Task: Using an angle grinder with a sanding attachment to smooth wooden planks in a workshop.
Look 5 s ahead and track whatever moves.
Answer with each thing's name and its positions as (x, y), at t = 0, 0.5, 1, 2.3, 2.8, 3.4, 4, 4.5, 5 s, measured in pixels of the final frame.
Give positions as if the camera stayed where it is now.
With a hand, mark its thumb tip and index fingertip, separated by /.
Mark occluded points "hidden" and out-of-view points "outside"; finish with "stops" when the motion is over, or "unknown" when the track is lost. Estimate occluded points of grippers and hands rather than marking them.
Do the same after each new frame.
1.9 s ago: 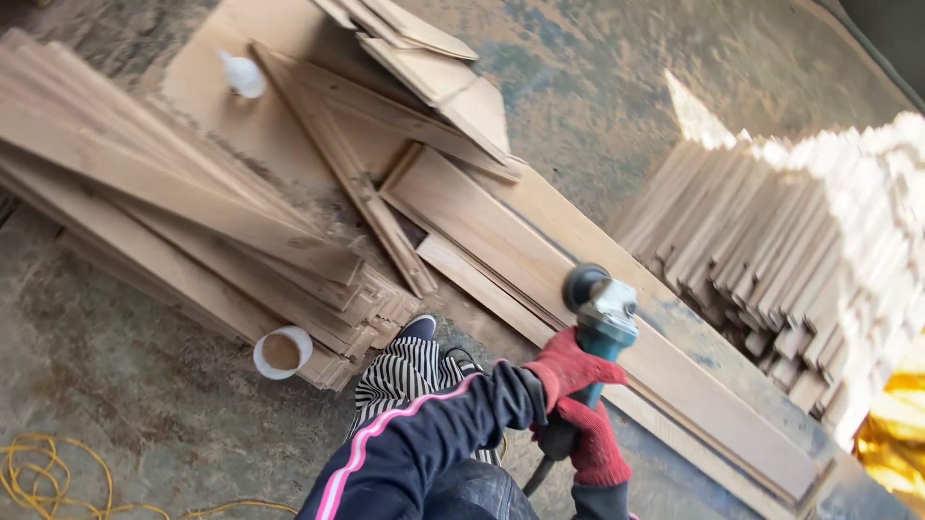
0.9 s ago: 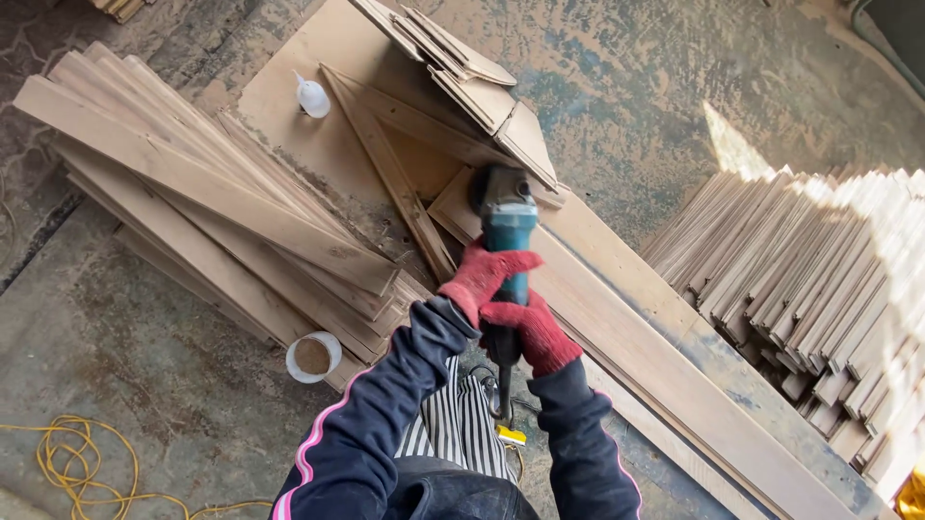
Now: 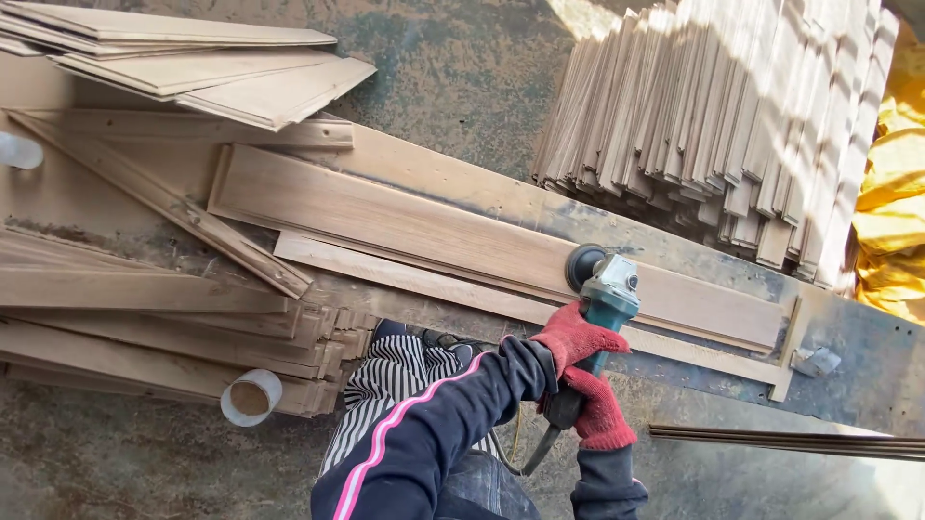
teal angle grinder: (603, 315) (451, 258) (228, 238) (324, 262) (433, 293) (484, 316) (253, 257) (532, 334) (506, 321)
left hand: (620, 347)/(603, 325) (482, 284)/(465, 261) (253, 232)/(265, 228) (353, 278)/(355, 269) (458, 303)/(450, 302) (517, 343)/(495, 322) (294, 262)/(290, 262) (558, 362)/(540, 335) (529, 344)/(510, 321)
right hand: (568, 376)/(556, 365) (421, 341)/(430, 320) (214, 317)/(242, 296) (313, 348)/(327, 320) (417, 375)/(424, 344) (451, 385)/(463, 367) (239, 345)/(274, 312) (491, 405)/(500, 383) (464, 397)/(476, 377)

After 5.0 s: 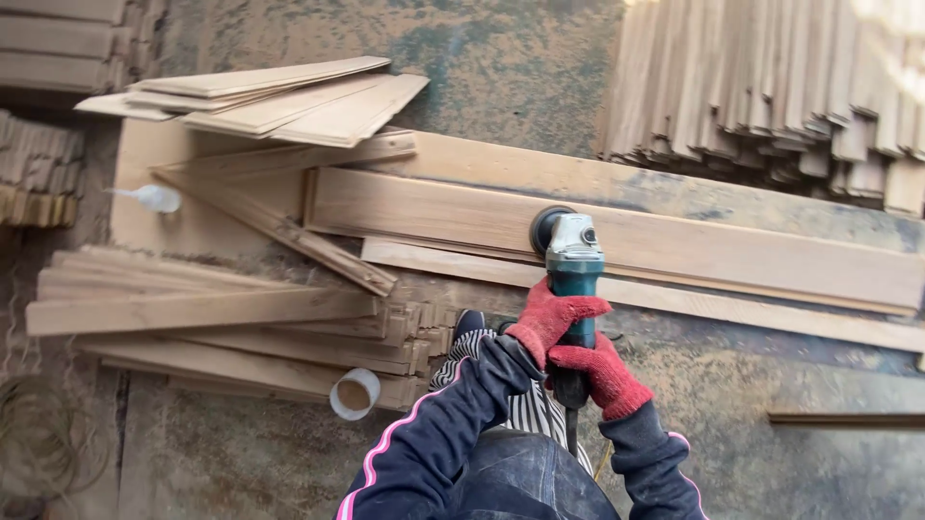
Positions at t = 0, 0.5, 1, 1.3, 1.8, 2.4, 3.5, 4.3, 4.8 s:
teal angle grinder: (574, 283) (339, 240) (513, 265) (593, 291) (373, 239) (510, 262) (323, 221) (708, 287) (583, 257)
left hand: (602, 304)/(579, 284) (376, 241)/(371, 244) (539, 278)/(525, 268) (612, 315)/(600, 295) (403, 243)/(393, 245) (535, 273)/(521, 259) (356, 223)/(357, 229) (738, 316)/(711, 293) (606, 274)/(584, 257)
right hand: (539, 360)/(549, 342) (335, 318)/(357, 294) (492, 348)/(501, 326) (573, 362)/(564, 345) (366, 319)/(380, 294) (494, 333)/(502, 312) (334, 296)/(348, 273) (663, 343)/(666, 331) (560, 323)/(567, 309)

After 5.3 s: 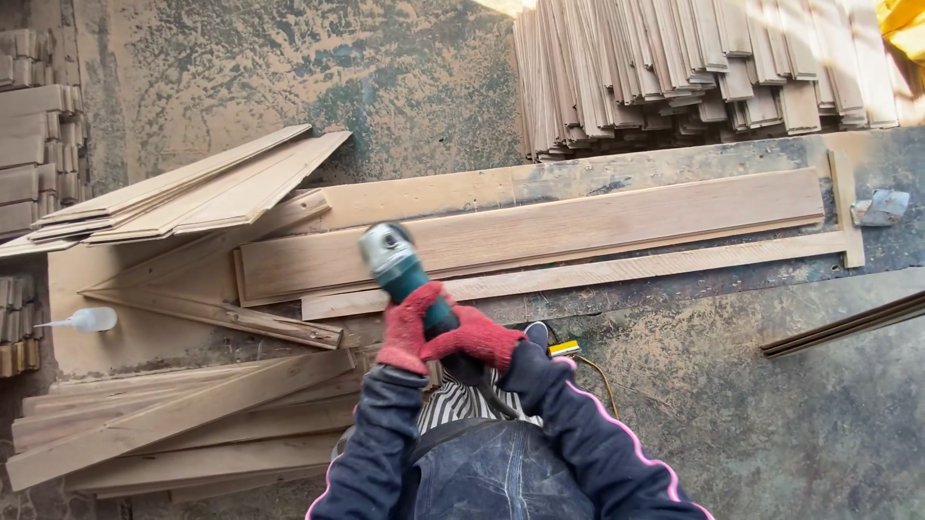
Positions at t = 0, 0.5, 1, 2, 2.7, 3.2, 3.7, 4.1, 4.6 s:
teal angle grinder: (408, 285) (548, 287) (488, 283) (470, 284) (539, 271) (607, 268) (391, 279) (262, 317) (560, 294)
left hand: (437, 283)/(425, 281) (576, 304)/(552, 287) (526, 289)/(505, 281) (498, 286)/(476, 280) (560, 282)/(540, 269) (621, 287)/(602, 276) (413, 279)/(401, 277) (291, 308)/(299, 311) (594, 310)/(579, 302)
right hand: (418, 360)/(428, 336) (523, 361)/(529, 342) (491, 359)/(498, 337) (459, 356)/(466, 336) (514, 340)/(518, 322) (593, 333)/(580, 329) (381, 361)/(390, 339) (290, 382)/(299, 347) (550, 359)/(553, 341)

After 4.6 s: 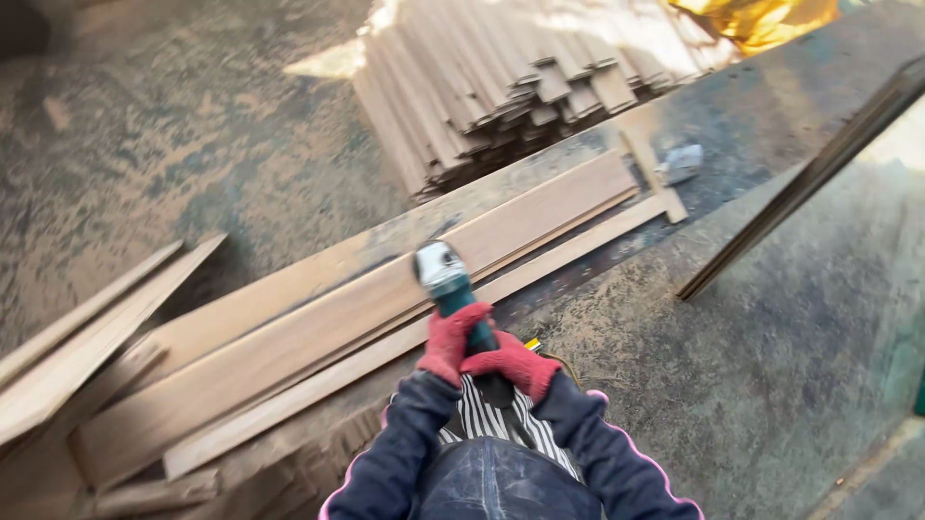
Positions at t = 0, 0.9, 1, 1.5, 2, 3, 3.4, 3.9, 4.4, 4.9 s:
teal angle grinder: (458, 303) (713, 309) (699, 300) (730, 172) (741, 122) (731, 72) (700, 54) stops
folded gray sandpaper piece: (679, 163) (679, 163) (679, 163) (679, 163) (679, 163) (679, 163) (679, 163) (485, 167) (439, 162) (437, 167)
left hand: (485, 307)/(474, 304) (678, 305)/(706, 287) (664, 301)/(699, 276) (689, 227)/(665, 195) (463, 291)/(451, 286) (495, 263)/(479, 265) (461, 281)/(431, 279) (440, 280)/(394, 250) (443, 272)/(390, 234) (446, 268)/(392, 229)
right hand: (459, 371)/(464, 351) (657, 385)/(601, 334) (671, 375)/(605, 315) (676, 249)/(669, 226) (703, 170)/(730, 163) (689, 125)/(716, 96) (682, 154)/(692, 135) (497, 181)/(491, 180) (454, 176)/(450, 173) (454, 175)/(452, 175)

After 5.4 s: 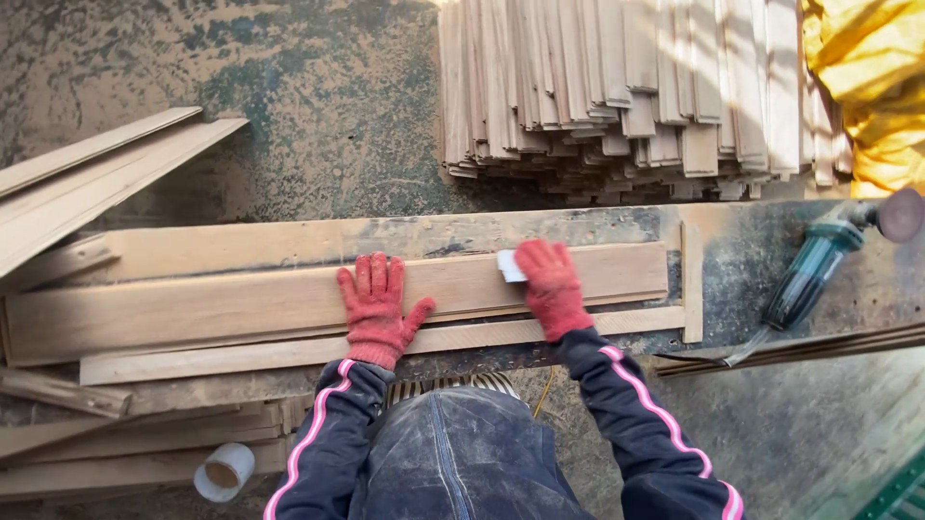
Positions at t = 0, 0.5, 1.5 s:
folded gray sandpaper piece: (513, 264) (629, 247) (609, 249)
right hand: (536, 271)/(524, 251) (637, 267)/(636, 237) (604, 260)/(614, 245)

